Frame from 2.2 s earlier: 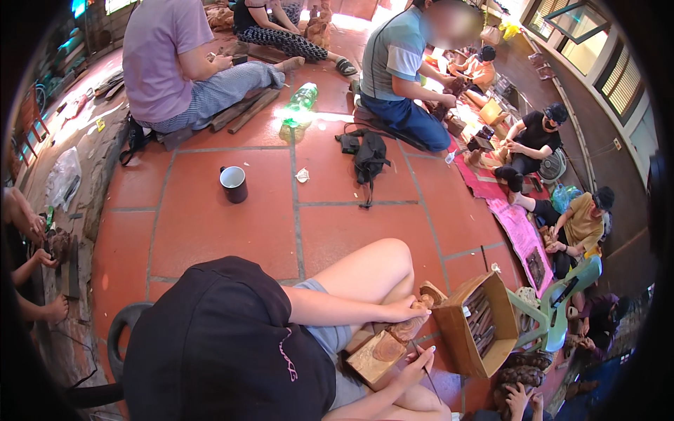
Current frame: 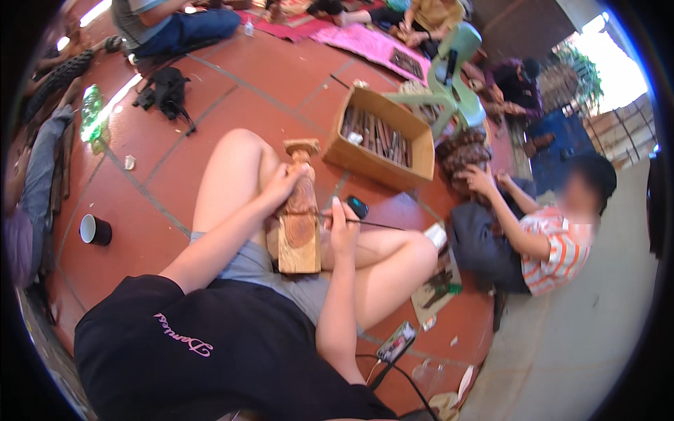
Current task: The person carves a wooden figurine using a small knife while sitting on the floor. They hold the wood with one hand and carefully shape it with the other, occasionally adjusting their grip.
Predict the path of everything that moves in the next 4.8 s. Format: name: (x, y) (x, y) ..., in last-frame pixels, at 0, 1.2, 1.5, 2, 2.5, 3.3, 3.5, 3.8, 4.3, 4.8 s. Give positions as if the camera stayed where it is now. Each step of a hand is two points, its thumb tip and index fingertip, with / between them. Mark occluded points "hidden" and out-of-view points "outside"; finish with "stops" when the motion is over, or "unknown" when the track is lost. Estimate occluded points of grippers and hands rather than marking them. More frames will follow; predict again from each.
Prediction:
thin metal carving knife: (358, 221) (351, 225) (350, 226) (344, 220) (355, 226) stops

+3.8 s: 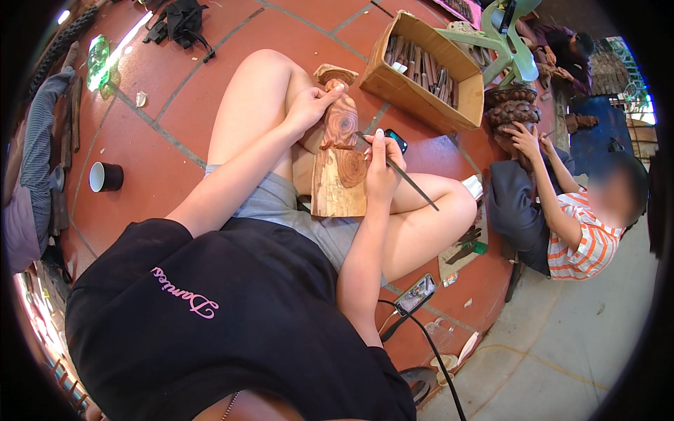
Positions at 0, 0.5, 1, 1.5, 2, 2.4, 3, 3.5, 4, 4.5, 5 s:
thin metal carving knife: (396, 168) (392, 168) (395, 168) (389, 162) (399, 166) (393, 162) (392, 155) (394, 153) (402, 162) (395, 153) (402, 164)
right hand: (380, 134)/(367, 142) (374, 133)/(365, 138) (377, 134)/(370, 134) (382, 138)/(367, 141) (387, 134)/(369, 146) (399, 136)/(373, 149) (393, 135)/(374, 148) (395, 135)/(376, 147) (390, 135)/(371, 148) (392, 134)/(371, 149) (385, 134)/(367, 151)

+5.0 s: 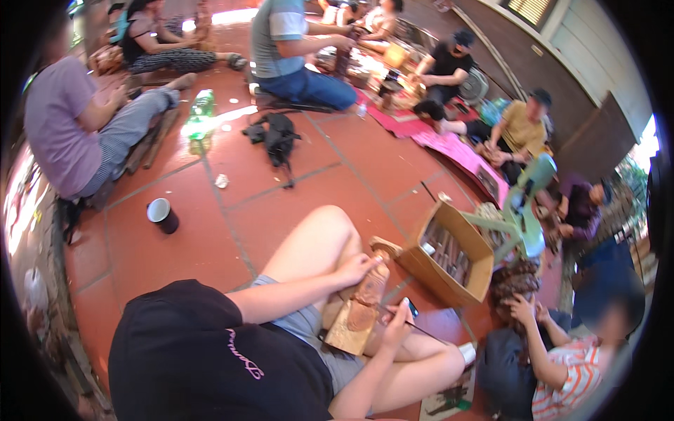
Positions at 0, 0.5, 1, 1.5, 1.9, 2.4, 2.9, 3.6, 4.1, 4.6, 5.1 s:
carved wooden figurine: (362, 302) (362, 301) (363, 302) (364, 302) (364, 300) (360, 306) (350, 299) (368, 311) (362, 309) (356, 311) (359, 315)
thin metal carving knife: (412, 325) (404, 322) (409, 324) (410, 328) (405, 320) (402, 322) (394, 309) (411, 322) (403, 317) (396, 318) (392, 324)
left hand: (379, 257)/(376, 268) (381, 259)/(375, 268) (381, 259)/(375, 268) (382, 258)/(376, 270) (381, 259)/(376, 268) (381, 265)/(376, 274) (376, 263)/(369, 266) (388, 273)/(380, 275) (384, 272)/(373, 275) (377, 277)/(370, 279) (383, 286)/(373, 286)
right hand: (406, 301)/(388, 311) (405, 303)/(388, 313) (406, 302)/(389, 312) (410, 305)/(397, 307) (401, 301)/(392, 299) (402, 303)/(386, 307) (397, 278)/(390, 272) (413, 292)/(403, 284) (403, 291)/(394, 284) (392, 287)/(384, 282) (404, 300)/(395, 302)

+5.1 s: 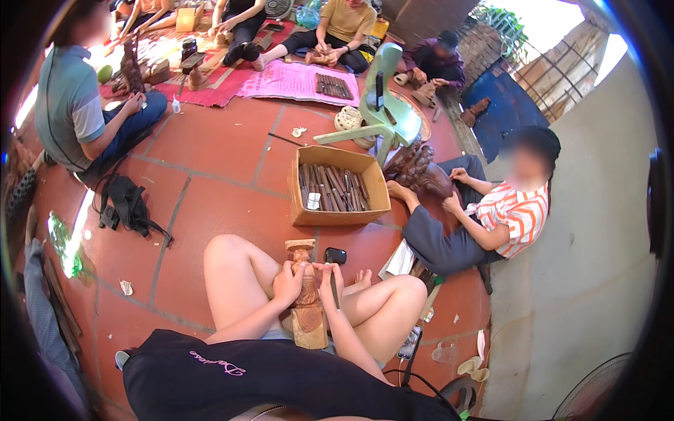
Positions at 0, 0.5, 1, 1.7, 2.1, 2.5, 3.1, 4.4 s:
thin metal carving knife: (334, 286) (316, 278) (326, 281) (320, 279) (320, 280) (335, 277) (338, 284) (348, 286)
left hand: (303, 264)/(295, 266) (292, 260)/(285, 265) (307, 267)/(293, 268) (296, 262)/(289, 264) (299, 263)/(287, 264) (310, 276)/(283, 260) (300, 268)/(282, 258) (303, 267)/(282, 257)
right hand: (327, 264)/(321, 267) (301, 266)/(306, 269) (311, 266)/(315, 271) (308, 266)/(313, 266) (308, 268)/(312, 266) (331, 266)/(322, 256) (324, 268)/(314, 270) (332, 270)/(323, 281)

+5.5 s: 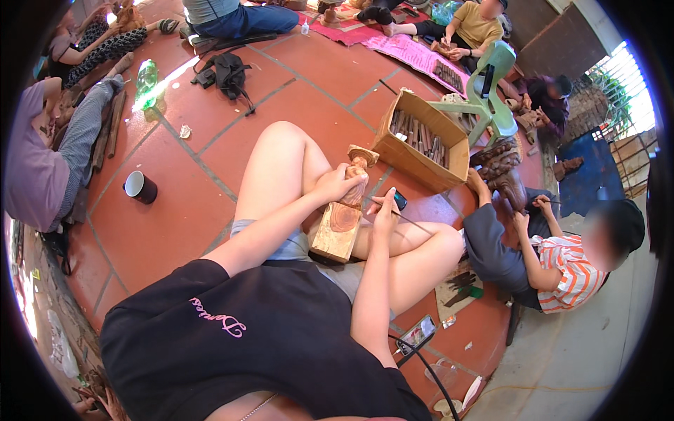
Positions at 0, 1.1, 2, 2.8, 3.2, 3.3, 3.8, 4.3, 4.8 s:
left hand: (363, 177)/(347, 168) (352, 166)/(351, 166) stops
right hand: (395, 191)/(374, 202) (371, 178)/(366, 190) (376, 188)/(367, 199) (375, 191)/(364, 204) (373, 193)/(364, 207) (372, 192)/(363, 206) (371, 194)/(363, 205) stops

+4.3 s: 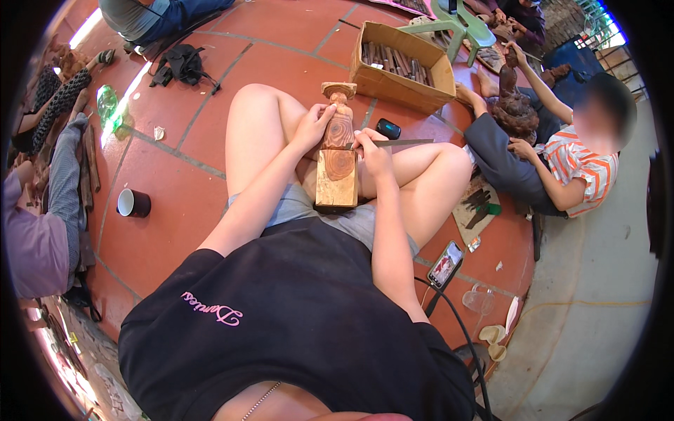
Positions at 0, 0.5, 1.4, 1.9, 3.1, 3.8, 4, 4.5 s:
carved wooden figurine: (337, 147) (338, 147) (336, 147) (336, 147) (322, 143) (317, 133) (308, 136) (301, 133)
thin metal carving knife: (394, 143) (394, 142) (394, 149) (396, 150) (376, 149) (364, 155) (352, 142) (353, 137)
left hand: (332, 107)/(333, 109) (333, 107)/(334, 108) (347, 123)/(329, 107) (348, 128)/(329, 107) (312, 104)/(324, 105) (304, 93)/(302, 96) (299, 91)/(302, 94) (276, 104)/(304, 85)
right hand: (357, 130)/(354, 144) (356, 130)/(353, 143) (371, 122)/(359, 138) (376, 122)/(359, 141) (356, 131)/(349, 121) (344, 135)/(343, 123) (342, 135)/(338, 124) (325, 125)/(327, 115)

